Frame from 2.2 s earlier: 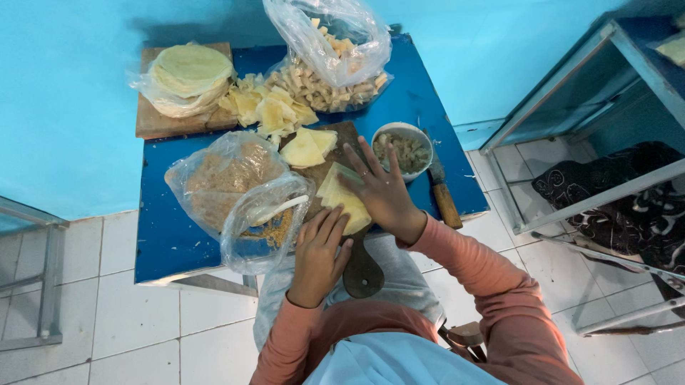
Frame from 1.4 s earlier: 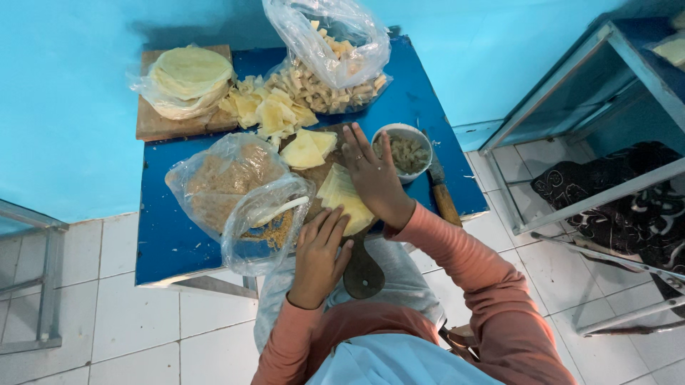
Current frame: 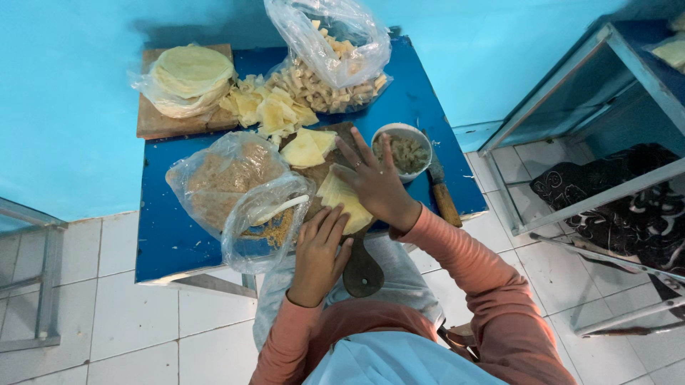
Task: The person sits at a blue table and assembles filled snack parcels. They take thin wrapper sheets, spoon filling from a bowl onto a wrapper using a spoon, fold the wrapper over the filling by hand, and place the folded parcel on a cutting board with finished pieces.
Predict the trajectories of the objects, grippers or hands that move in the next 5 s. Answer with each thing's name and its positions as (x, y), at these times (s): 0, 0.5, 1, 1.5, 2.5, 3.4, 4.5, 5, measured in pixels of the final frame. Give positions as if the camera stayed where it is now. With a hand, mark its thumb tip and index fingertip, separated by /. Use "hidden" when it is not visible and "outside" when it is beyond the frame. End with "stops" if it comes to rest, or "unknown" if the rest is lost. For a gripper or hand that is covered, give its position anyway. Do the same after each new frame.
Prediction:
white plastic spoon: (280, 207) (280, 207) (280, 207) (280, 207) (272, 210) (285, 172) (306, 195) (376, 206)
clear plastic bag of brown filling: (238, 198) (238, 198) (238, 198) (238, 198) (238, 198) (232, 179) (244, 197) (239, 197)
left hand: (349, 239)/(346, 215) (349, 239)/(346, 214) (348, 240)/(345, 215) (347, 239)/(345, 214) (349, 249)/(346, 229) (262, 221)/(258, 202) (301, 253)/(289, 238) (339, 232)/(338, 223)
right hand: (354, 182)/(336, 167) (356, 170)/(345, 148) (404, 186)/(401, 169) (411, 180)/(413, 183) (299, 209)/(284, 196) (305, 181)/(298, 168) (334, 178)/(333, 166) (407, 199)/(414, 194)

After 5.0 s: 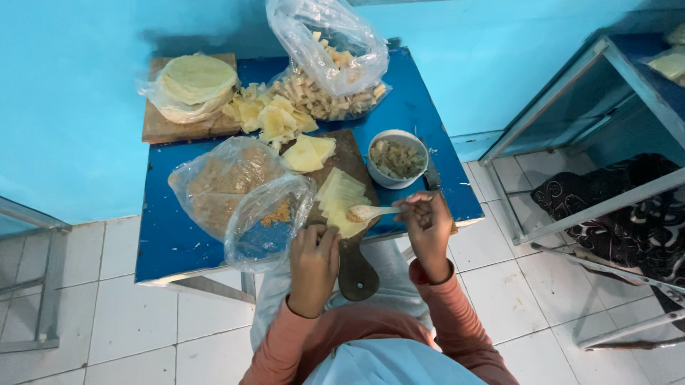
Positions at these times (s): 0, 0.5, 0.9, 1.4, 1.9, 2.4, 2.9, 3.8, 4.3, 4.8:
white plastic spoon: (375, 212) (363, 222) (343, 202) (279, 221) stops
right hand: (406, 206)/(413, 201) (400, 229)/(401, 234) (370, 207)/(376, 197) (367, 226)/(375, 200) (364, 224)/(366, 201) (365, 223)/(367, 199) (368, 219)/(368, 198) (362, 219)/(369, 201) (359, 222)/(372, 197) (356, 228)/(369, 214)

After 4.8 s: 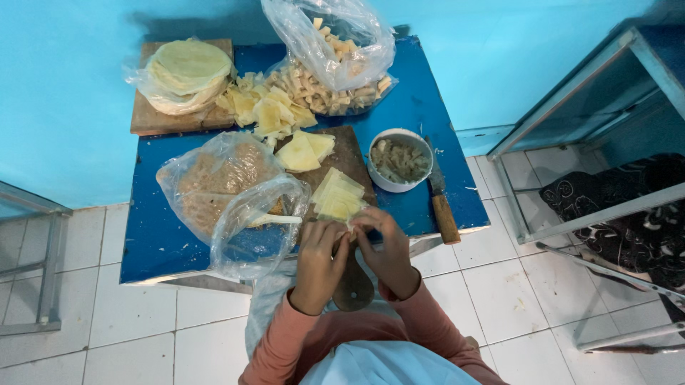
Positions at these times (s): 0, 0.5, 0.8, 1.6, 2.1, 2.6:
right hand: (355, 227)/(369, 213) (357, 230)/(362, 210) (364, 241)/(361, 212) (361, 237)/(353, 208) (356, 232)/(352, 213) (353, 224)/(346, 199)

